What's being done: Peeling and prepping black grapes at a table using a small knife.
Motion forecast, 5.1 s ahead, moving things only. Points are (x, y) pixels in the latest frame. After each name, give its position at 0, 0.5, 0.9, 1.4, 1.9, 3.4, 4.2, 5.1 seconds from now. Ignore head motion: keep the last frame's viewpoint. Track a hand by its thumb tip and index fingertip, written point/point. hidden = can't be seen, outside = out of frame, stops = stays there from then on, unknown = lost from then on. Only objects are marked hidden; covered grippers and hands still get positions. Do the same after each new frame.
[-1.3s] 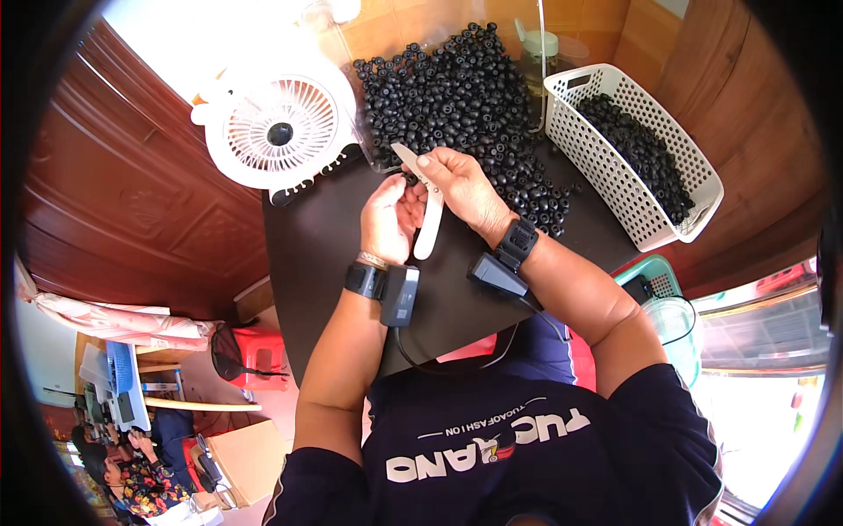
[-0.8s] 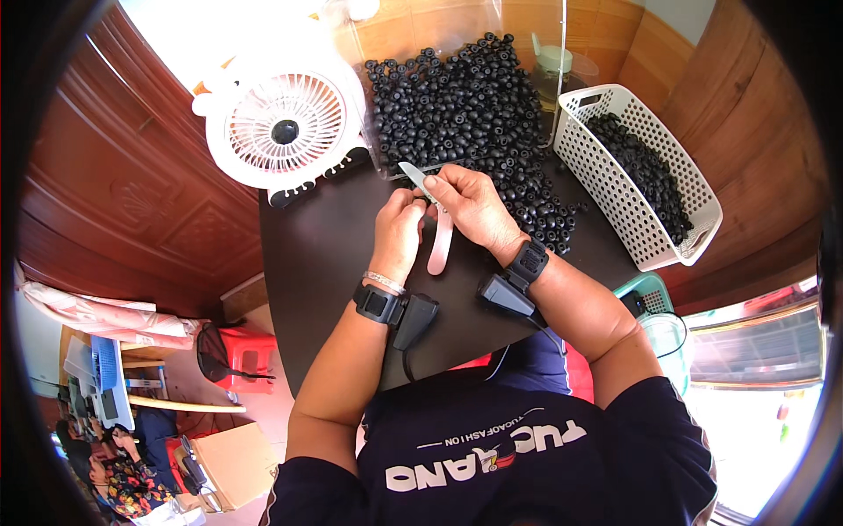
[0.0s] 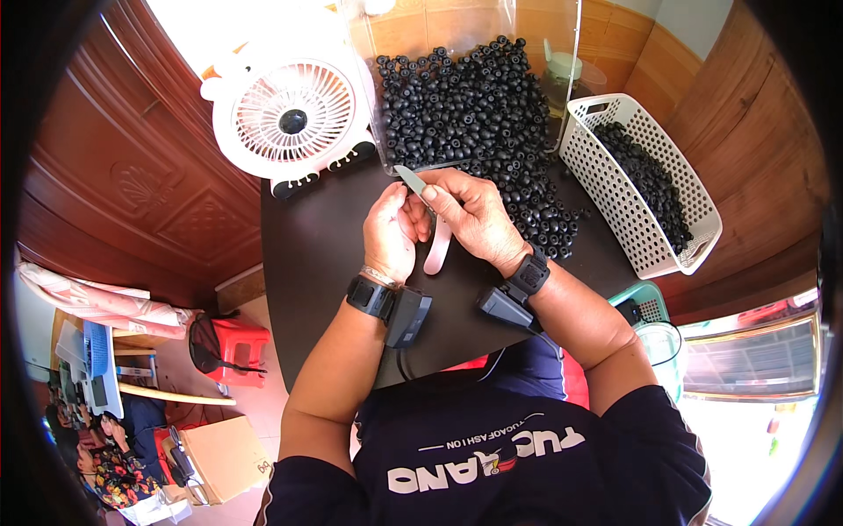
small folding knife with pale handle: (439, 217) (437, 223) (433, 228) (435, 227) (462, 206) (458, 217) (454, 223) (454, 224)
left hand: (398, 185)/(416, 193) (396, 190)/(415, 191) (387, 185)/(405, 188) (383, 184)/(405, 188) (411, 190)/(428, 205) (408, 193)/(429, 208) (412, 195)/(429, 209) (415, 195)/(426, 216)
right hand: (430, 191)/(417, 188) (424, 201)/(424, 201) (419, 212)/(429, 219) (423, 208)/(426, 211) (457, 168)/(436, 181) (448, 172)/(432, 193) (441, 179)/(423, 199) (439, 182)/(423, 203)

